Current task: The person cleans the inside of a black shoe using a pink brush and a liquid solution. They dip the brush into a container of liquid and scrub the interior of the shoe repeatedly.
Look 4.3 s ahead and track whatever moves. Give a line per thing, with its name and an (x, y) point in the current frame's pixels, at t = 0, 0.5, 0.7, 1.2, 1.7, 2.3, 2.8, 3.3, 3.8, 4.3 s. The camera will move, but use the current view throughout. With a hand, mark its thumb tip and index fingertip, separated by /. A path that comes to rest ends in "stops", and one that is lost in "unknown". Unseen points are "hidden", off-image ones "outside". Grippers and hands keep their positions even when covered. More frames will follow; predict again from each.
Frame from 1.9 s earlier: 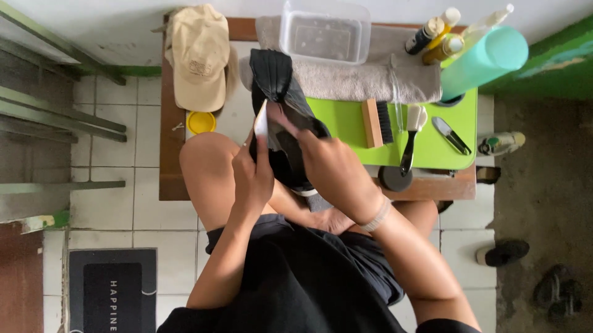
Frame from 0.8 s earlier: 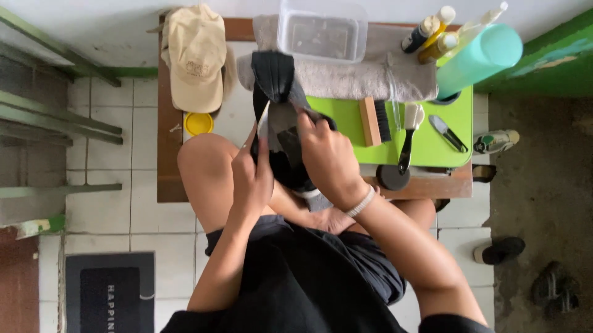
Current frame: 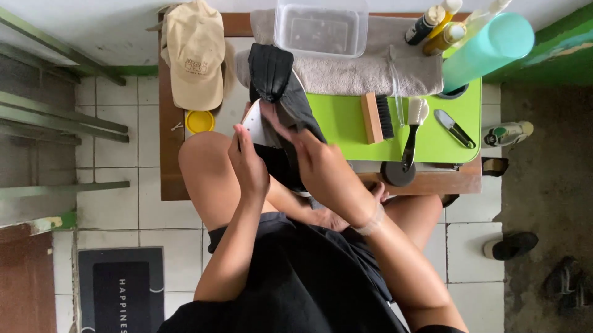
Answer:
black shoe with white sole: (283, 120) (283, 121) (288, 123) (291, 125) (294, 128) (283, 131) (290, 124) (289, 127) (287, 124) (282, 119)
pink brush: (280, 126) (280, 128) (290, 139) (318, 132) (346, 44) (353, 31) (348, 33) (338, 84) (302, 120) (292, 116)
left hand: (236, 118)/(254, 106) (236, 124)/(252, 110) (237, 123)/(257, 109) (259, 126)/(252, 108) (296, 96)/(244, 53) (258, 123)/(229, 85) (272, 109)/(246, 46) (276, 91)/(284, 62) (273, 103)/(279, 66) (267, 108)/(279, 69)
right hand: (299, 146)/(290, 147) (301, 150)/(291, 150) (312, 161)/(307, 162) (360, 154)/(343, 143) (366, 65)/(361, 58) (379, 49)/(375, 49) (375, 52)/(371, 42) (371, 124)/(362, 107) (325, 149)/(310, 123) (310, 139)/(294, 113)

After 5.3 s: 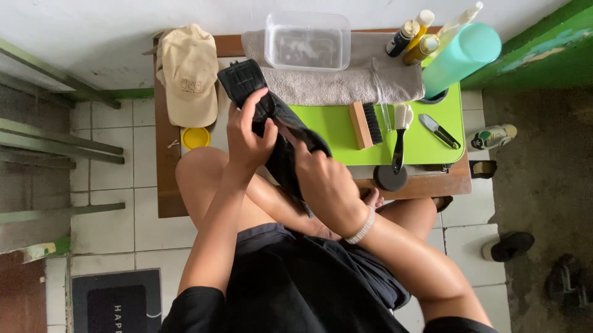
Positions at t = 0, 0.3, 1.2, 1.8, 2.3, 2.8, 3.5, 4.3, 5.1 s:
pink brush: (288, 136) (289, 137) (282, 131) (287, 136) (286, 135) (289, 130) (310, 153) (296, 144) (285, 139)
left hand: (271, 123)/(270, 88) (261, 118)/(269, 88) (261, 116)/(265, 91) (255, 119)/(264, 99) (274, 121)/(266, 90) (266, 137)/(268, 84) (265, 143)/(264, 87) (268, 146)/(265, 89) (268, 145)/(263, 85)
right hand: (316, 168)/(305, 146) (320, 168)/(308, 148) (302, 154)/(293, 141) (308, 164)/(298, 147) (303, 146)/(297, 139) (308, 151)/(300, 139) (350, 186)/(333, 164) (331, 168)/(315, 153) (313, 158)/(295, 147)

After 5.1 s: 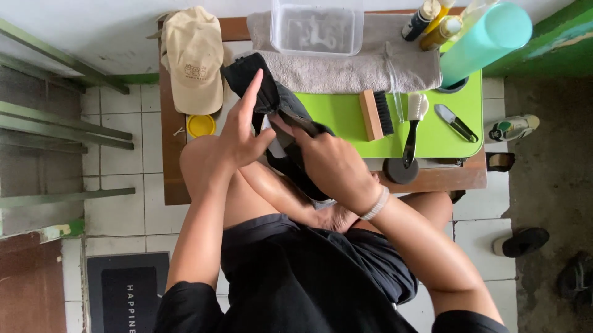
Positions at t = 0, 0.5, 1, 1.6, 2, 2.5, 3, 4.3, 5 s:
black shoe with white sole: (285, 125) (284, 126) (284, 128) (287, 130) (288, 132) (291, 136) (288, 136) (296, 136) (288, 128)
pink brush: (285, 128) (287, 129) (285, 128) (289, 141) (288, 140) (302, 157) (298, 135) (312, 142) (298, 116)
left hand: (268, 134)/(262, 70) (265, 130)/(259, 66) (265, 132)/(257, 71) (265, 133)/(257, 74) (270, 136)/(261, 78) (265, 135)/(267, 86) (262, 133)/(264, 89) (276, 141)/(270, 92) (305, 149)/(267, 126)
right hand: (315, 147)/(297, 136) (313, 149)/(297, 137) (311, 152)/(295, 136) (303, 153)/(290, 148) (299, 151)/(288, 148) (338, 186)/(326, 171) (328, 158)/(318, 151) (340, 171)/(334, 164) (314, 150)/(306, 124)

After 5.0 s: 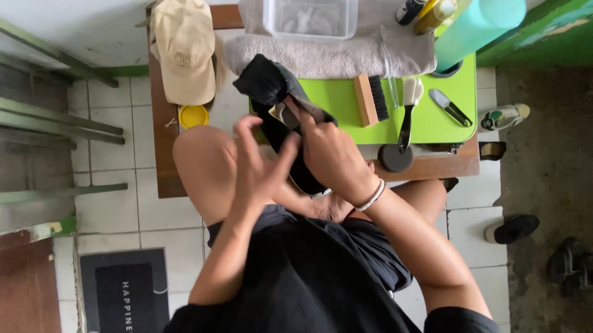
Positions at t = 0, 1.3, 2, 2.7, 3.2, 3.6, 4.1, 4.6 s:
black shoe with white sole: (284, 120) (274, 122) (271, 121) (270, 124) (270, 123) (267, 115) (273, 120) (274, 117)
pink brush: (294, 107) (289, 128) (284, 136) (287, 160) (274, 126) (272, 102) (290, 133) (295, 123)
left hand: (301, 139)/(263, 118) (237, 118)/(249, 116) (235, 135)/(245, 130) (235, 142)/(246, 138) (241, 144)/(250, 136) (249, 143)/(257, 135) (246, 146)/(253, 138) (250, 139)/(260, 136)
right hand: (310, 141)/(302, 115) (318, 138)/(313, 138) (324, 161)/(301, 145) (328, 189)/(309, 175) (304, 160)/(295, 140) (291, 120)/(283, 112) (312, 151)/(314, 153) (323, 146)/(320, 148)

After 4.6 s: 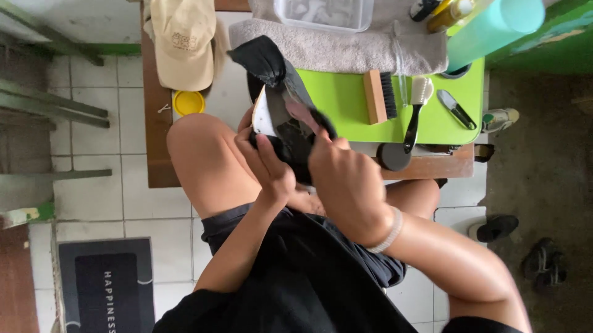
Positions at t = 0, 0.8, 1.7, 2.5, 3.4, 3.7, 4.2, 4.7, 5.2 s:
black shoe with white sole: (284, 111) (300, 120) (283, 109) (288, 110) (282, 104) (284, 105) (283, 110) stops
pink brush: (306, 118) (320, 150) (304, 130) (305, 136) (295, 129) (295, 132) (306, 145) (311, 148) (308, 133)
left hand: (258, 134)/(268, 130) (270, 148)/(270, 144) (270, 129)/(272, 95) (273, 125)/(278, 98) (280, 123)/(274, 90) (284, 127)/(277, 96) (286, 131)/(277, 102) (281, 129)/(277, 100) (282, 127)/(277, 103)
right hand: (334, 145)/(331, 147) (359, 168)/(348, 156) (330, 153)/(316, 137) (335, 164)/(322, 145) (308, 164)/(304, 132) (309, 168)/(304, 135) (332, 186)/(320, 147) (341, 185)/(323, 151) (336, 169)/(319, 134)

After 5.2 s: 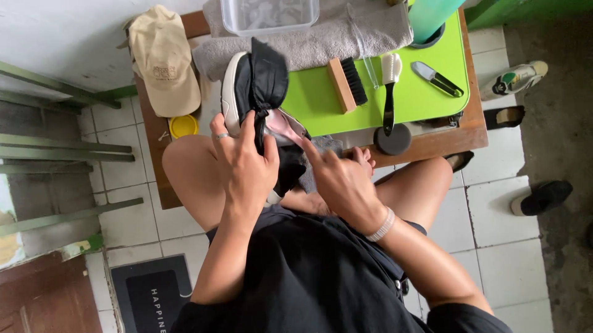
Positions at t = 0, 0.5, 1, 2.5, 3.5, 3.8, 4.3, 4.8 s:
black shoe with white sole: (265, 120) (262, 119) (266, 119) (229, 138) (235, 117) (251, 112) stops
pink brush: (292, 135) (291, 129) (285, 144) (237, 62) outside (297, 11) (301, 11) (310, 1)
left hand: (264, 135)/(255, 113) (262, 136)/(252, 115) (264, 137)/(256, 115) (226, 150)/(212, 126) (239, 132)/(219, 104) (258, 123)/(238, 98) (259, 123)/(238, 98) (251, 119)/(235, 101)
right hand: (328, 165)/(303, 134) (331, 156)/(308, 131) (313, 171)/(296, 144) (269, 75)/(261, 59) (321, 9)/outside (326, 18)/(322, 11) (328, 22)/(324, 13) (336, 20)/(333, 8)

